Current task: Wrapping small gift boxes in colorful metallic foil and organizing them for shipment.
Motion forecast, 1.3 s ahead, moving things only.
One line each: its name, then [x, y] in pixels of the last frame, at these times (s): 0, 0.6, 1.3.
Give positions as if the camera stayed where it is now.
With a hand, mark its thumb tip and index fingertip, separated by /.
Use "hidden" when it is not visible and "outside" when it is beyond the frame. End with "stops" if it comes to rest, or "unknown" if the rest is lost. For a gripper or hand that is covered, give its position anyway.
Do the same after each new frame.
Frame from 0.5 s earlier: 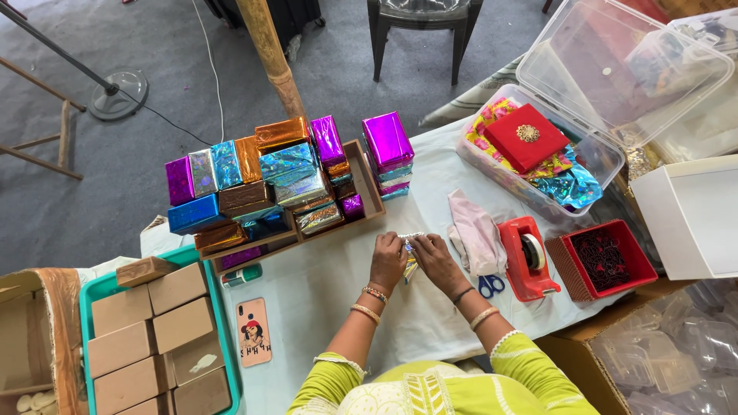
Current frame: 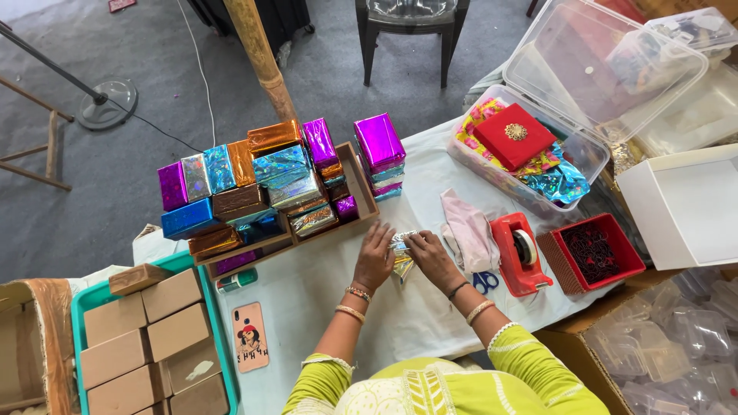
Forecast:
right hand: [409, 252]/[406, 237] [412, 251]/[409, 232] [449, 256]/[451, 241]

